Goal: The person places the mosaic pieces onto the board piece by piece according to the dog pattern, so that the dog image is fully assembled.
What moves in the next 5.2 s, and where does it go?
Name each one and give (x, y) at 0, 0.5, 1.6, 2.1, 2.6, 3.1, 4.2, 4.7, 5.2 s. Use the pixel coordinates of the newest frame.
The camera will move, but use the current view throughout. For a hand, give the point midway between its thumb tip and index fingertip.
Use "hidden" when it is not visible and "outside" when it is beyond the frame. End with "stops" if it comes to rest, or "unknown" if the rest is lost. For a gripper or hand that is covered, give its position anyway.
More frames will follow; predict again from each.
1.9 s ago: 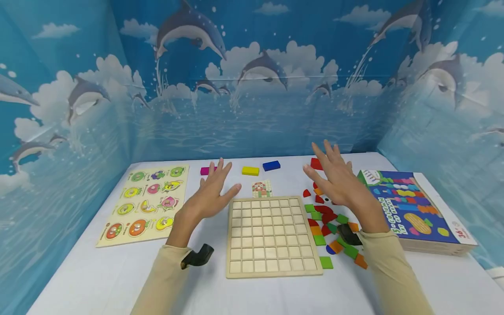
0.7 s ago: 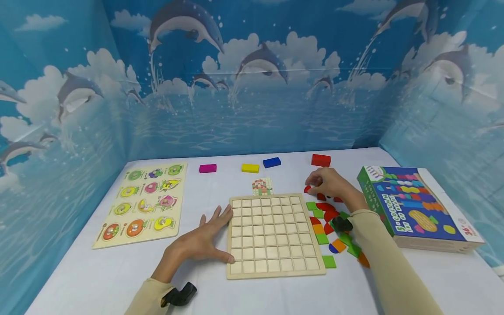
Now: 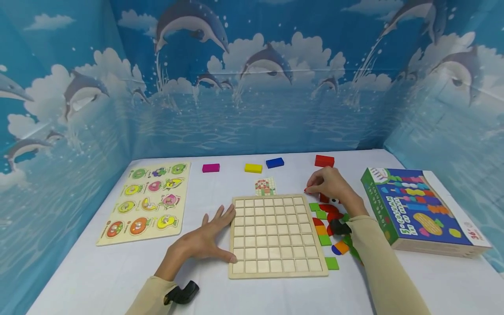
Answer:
red quarter-circle mosaic piece: (307, 191) (262, 197) (249, 204) stops
orange square mosaic piece: (326, 194) (326, 194) (326, 194) (326, 194) (326, 194) (326, 194) (283, 195) (260, 202) (258, 203)
right hand: (314, 189) (271, 194) (257, 195) (296, 183) (327, 185) (333, 193) (290, 192) (269, 199) (267, 200)

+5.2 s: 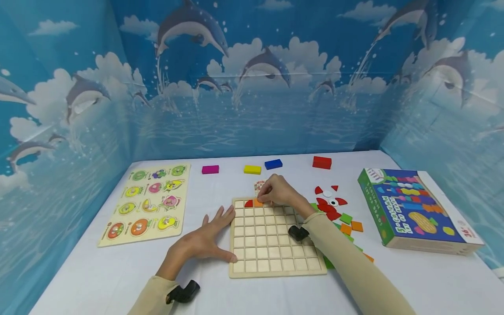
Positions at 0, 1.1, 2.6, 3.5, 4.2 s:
red quarter-circle mosaic piece: (318, 190) hidden (324, 195) (309, 189) (269, 200)
right hand: (266, 200) (319, 186) (332, 196) (315, 188) (277, 199)

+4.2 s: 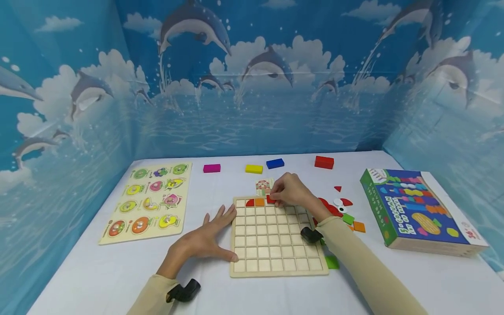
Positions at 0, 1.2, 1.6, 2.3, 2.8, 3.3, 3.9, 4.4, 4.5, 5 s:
red quarter-circle mosaic piece: (323, 202) (323, 202) (323, 202) (320, 199) (315, 196) (299, 204) (267, 230) (245, 210) (243, 211) (239, 212)
right hand: (278, 198) (285, 200) (313, 188) (328, 202) (324, 200) (308, 211) (269, 224) (252, 207) (249, 207) (247, 209)

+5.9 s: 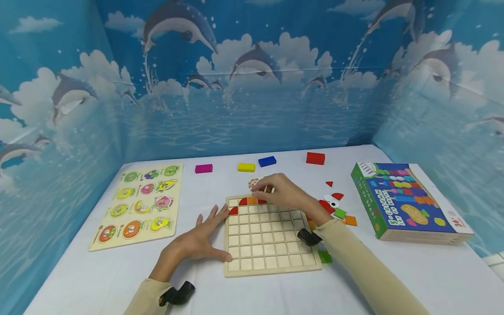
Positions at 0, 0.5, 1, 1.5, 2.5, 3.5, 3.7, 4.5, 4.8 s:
round white eye piece: (328, 198) (328, 198) (328, 198) (329, 198) (267, 207) (242, 210) stops
right hand: (261, 195) (307, 197) (322, 200) (334, 196) (275, 207) (250, 207) (249, 207) (298, 198) (329, 197)

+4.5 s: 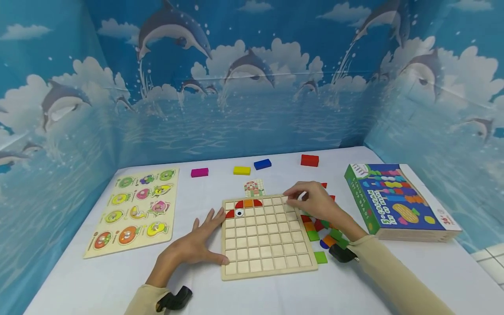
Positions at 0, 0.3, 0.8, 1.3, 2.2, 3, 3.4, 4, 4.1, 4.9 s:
small red triangle mosaic piece: (324, 185) (324, 185) (324, 185) (324, 185) (324, 188) (322, 194) (313, 189) (266, 206) (258, 209) (248, 211)
right hand: (293, 199) (323, 198) (336, 204) (330, 198) (331, 187) (331, 193) (318, 191) (272, 203) (266, 207) (254, 211)

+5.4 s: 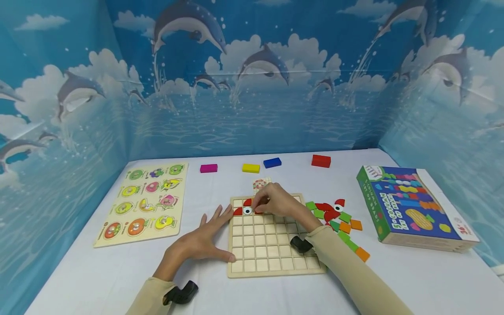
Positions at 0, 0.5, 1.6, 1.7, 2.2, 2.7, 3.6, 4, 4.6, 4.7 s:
round white eye piece: (339, 207) (339, 207) (338, 207) (338, 207) (332, 203) (302, 207) (268, 208) stops
right hand: (261, 210) (274, 198) (347, 206) (347, 206) (339, 206) (309, 203) (277, 206) (273, 207) stops

